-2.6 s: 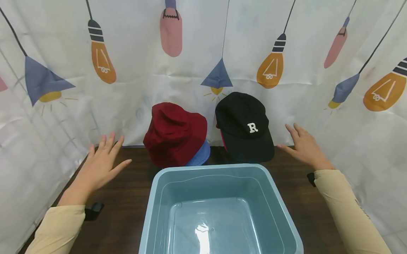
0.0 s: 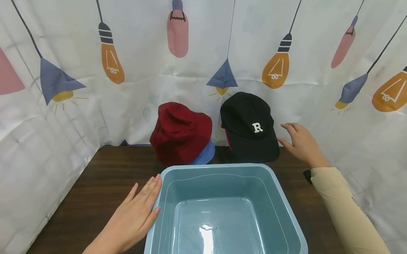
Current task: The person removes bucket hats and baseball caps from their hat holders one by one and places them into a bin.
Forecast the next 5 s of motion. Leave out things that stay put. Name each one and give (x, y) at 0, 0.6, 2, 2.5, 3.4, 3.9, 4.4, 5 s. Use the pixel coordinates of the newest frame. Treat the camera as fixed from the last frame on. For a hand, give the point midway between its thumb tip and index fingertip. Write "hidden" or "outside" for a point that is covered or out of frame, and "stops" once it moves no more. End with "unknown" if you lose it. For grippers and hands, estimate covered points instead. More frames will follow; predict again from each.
right hand: (276, 133) (271, 130) (266, 116) (264, 115) (262, 118) (263, 118) (264, 116) (266, 114)

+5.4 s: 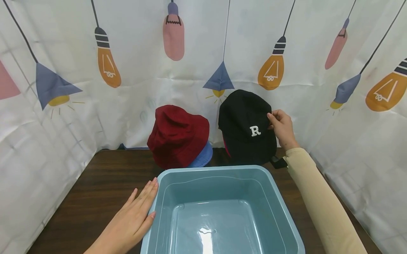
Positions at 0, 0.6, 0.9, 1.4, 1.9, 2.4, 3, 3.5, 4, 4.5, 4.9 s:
black baseball cap with white R: (247, 127) (250, 125) (252, 124) (254, 123) (256, 123) (259, 124) (259, 127) (255, 133) (248, 144) (245, 152) (242, 157)
right hand: (263, 115) (267, 111) (270, 110) (272, 108) (276, 107) (280, 107) (281, 108) (277, 113) (267, 122) (260, 128) (256, 133)

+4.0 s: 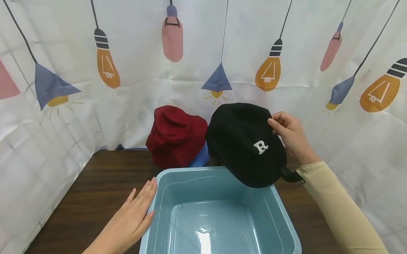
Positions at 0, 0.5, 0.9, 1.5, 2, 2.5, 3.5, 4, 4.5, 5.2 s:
black baseball cap with white R: (246, 143) (243, 151) (240, 157) (234, 167) (229, 178) (224, 185) (221, 193) (223, 211) (223, 221) (218, 224)
right hand: (264, 122) (257, 128) (254, 132) (246, 142) (241, 152) (237, 162) (234, 174) (232, 184) (221, 196) (211, 201)

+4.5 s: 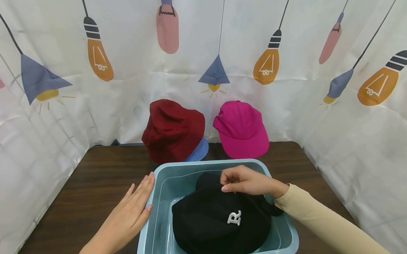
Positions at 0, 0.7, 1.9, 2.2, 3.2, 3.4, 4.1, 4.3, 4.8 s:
black baseball cap with white R: (221, 217) (216, 220) (205, 220) stops
right hand: (219, 192) (209, 197) (195, 198) (195, 198) (195, 193) (195, 193) (198, 190) (198, 189) (208, 180)

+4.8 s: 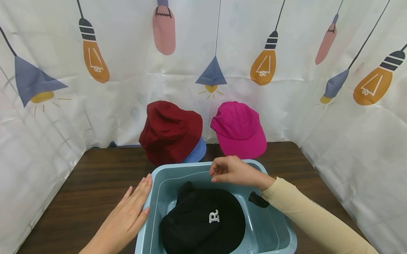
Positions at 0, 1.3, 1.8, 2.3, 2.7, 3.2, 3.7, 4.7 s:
right hand: (206, 181) (219, 167) (222, 162) (224, 157) (227, 153) (229, 150) (231, 148) (234, 143)

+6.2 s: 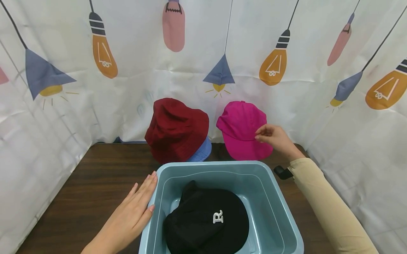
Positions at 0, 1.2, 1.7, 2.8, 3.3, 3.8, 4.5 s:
right hand: (252, 137) (255, 131) (254, 130) (246, 131) (246, 133) (245, 133) (249, 129)

